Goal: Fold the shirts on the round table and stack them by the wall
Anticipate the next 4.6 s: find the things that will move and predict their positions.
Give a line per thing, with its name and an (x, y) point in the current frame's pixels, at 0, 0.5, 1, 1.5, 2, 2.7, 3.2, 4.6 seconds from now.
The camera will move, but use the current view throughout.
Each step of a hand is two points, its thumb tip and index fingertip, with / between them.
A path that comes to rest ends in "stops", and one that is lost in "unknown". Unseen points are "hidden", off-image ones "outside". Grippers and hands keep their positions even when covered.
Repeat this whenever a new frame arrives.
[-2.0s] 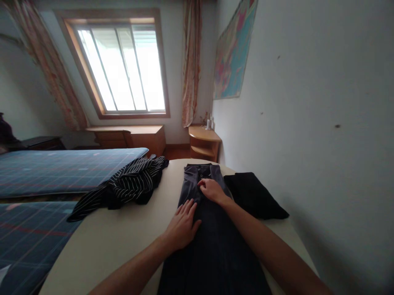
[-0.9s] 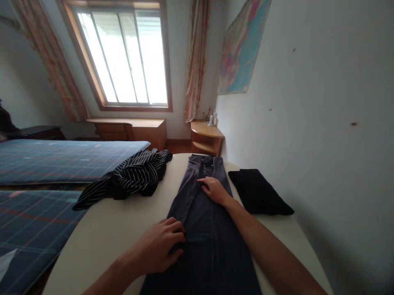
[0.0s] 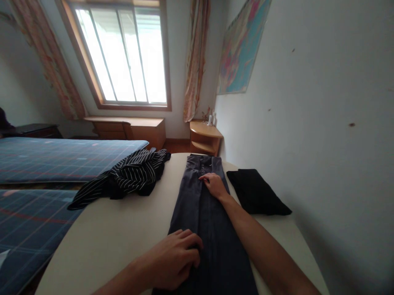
left hand: (188, 265)/(198, 270) (196, 275)/(207, 277) (198, 291)/(210, 294) outside/(214, 293) outside (202, 291)/(206, 288) (208, 287)/(215, 283) (193, 215)/(197, 193)
right hand: (205, 179)/(199, 178) (205, 181)/(199, 178) (206, 182)/(201, 177) (209, 179)/(205, 178) (206, 180)/(202, 178) (206, 178)/(202, 177) (208, 178)/(204, 176) (194, 167)/(196, 164)

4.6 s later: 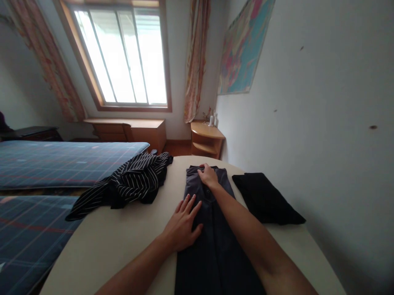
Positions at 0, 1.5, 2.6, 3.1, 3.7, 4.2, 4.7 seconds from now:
dark grey-blue polo shirt: (211, 229) (210, 225) (210, 224) (208, 224) (211, 241) (212, 243) (213, 245)
left hand: (200, 226)/(203, 202) (201, 226)/(203, 202) (192, 209)/(195, 197) (209, 261)/(213, 233) outside outside outside
right hand: (199, 172)/(200, 168) (184, 175)/(185, 173) (198, 198)/(199, 186) (203, 193)/(206, 183) (215, 231)/(206, 223) (215, 234)/(207, 230) (215, 231)/(207, 231)

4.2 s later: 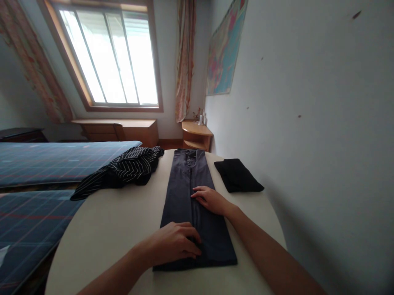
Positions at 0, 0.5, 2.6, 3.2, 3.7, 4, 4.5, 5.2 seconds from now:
dark grey-blue polo shirt: (193, 202) (193, 202) (192, 195) (192, 196) (191, 191) (192, 208) (191, 200) (194, 217)
left hand: (198, 259)/(202, 260) (201, 252)/(202, 256) (168, 239)/(178, 234) (176, 205)/(183, 203) (175, 197)/(179, 190) (172, 214)/(179, 204) (171, 195)/(176, 189) (171, 210)/(176, 205)
right hand: (196, 198)/(190, 197) (196, 197)/(191, 198) (199, 233)/(198, 231) (208, 210)/(200, 210) (201, 197)/(195, 193) (203, 215)/(197, 212) (199, 193)/(195, 189) (205, 207)/(196, 202)

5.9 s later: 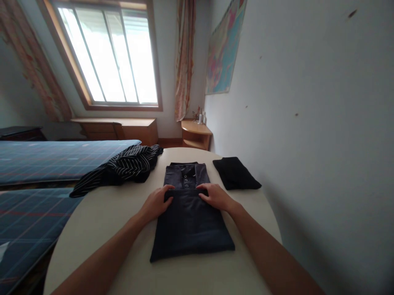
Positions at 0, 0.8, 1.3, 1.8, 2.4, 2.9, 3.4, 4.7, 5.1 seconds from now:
dark grey-blue polo shirt: (190, 211) (191, 218) (191, 218) (191, 218) (191, 215) (193, 223) (192, 223) (191, 219) (194, 231)
left hand: (171, 197)/(174, 189) (171, 202)/(175, 193) (171, 202)/(174, 194) (171, 202)/(174, 194) (171, 194)/(173, 185) (171, 200)/(173, 190) (171, 200)/(173, 190) (172, 183)/(173, 176) (174, 192)/(175, 182)
right hand: (200, 195)/(196, 189) (204, 200)/(200, 197) (203, 200)/(200, 197) (204, 200)/(201, 198) (203, 192)/(200, 188) (204, 195)/(201, 192) (204, 196)/(200, 191) (203, 181)/(200, 179) (207, 190)/(202, 186)

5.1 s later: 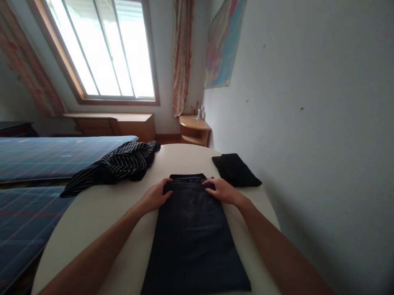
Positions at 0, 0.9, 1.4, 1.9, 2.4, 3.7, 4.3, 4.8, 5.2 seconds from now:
dark grey-blue polo shirt: (193, 231) (191, 225) (192, 226) (192, 227) (192, 227) (192, 223) (193, 222) (192, 222) (192, 214)
left hand: (171, 191)/(172, 181) (174, 181)/(173, 177) (179, 180)/(182, 175) (177, 188)/(184, 177) (180, 204)/(183, 178) (175, 174)/(175, 169) (168, 176)/(168, 169) (175, 185)/(173, 171) (194, 221)/(197, 199)
right hand: (206, 189)/(201, 185) (204, 181)/(200, 176) (201, 185)/(199, 181) (203, 189)/(197, 184) (196, 197)/(194, 191) (197, 177)/(189, 175) (208, 175)/(204, 169) (197, 184)/(194, 175) (193, 186)/(195, 178)

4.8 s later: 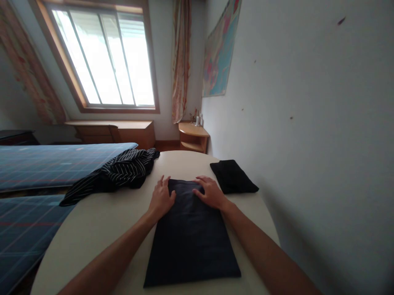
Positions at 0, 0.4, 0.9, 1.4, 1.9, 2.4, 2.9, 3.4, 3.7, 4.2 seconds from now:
dark grey-blue polo shirt: (190, 229) (190, 221) (181, 208) (182, 214) (185, 217) (186, 219) (186, 219) (188, 218) (185, 217) (169, 222)
left hand: (174, 192)/(171, 178) (192, 229)/(196, 206) (186, 211)/(184, 195) (192, 231)/(192, 205) (194, 243)/(197, 210) (193, 227)/(196, 206) (188, 219)/(189, 197) (188, 222)/(191, 203) (167, 203)/(170, 200) (152, 192)/(153, 191)
right hand: (195, 191)/(192, 182) (191, 193)/(194, 185) (184, 197)/(183, 188) (201, 188)/(207, 181) (208, 188)/(214, 190) (210, 187)/(205, 180) (210, 187)/(205, 185) (209, 184)/(206, 181) (201, 179)/(198, 175) (161, 193)/(161, 188)

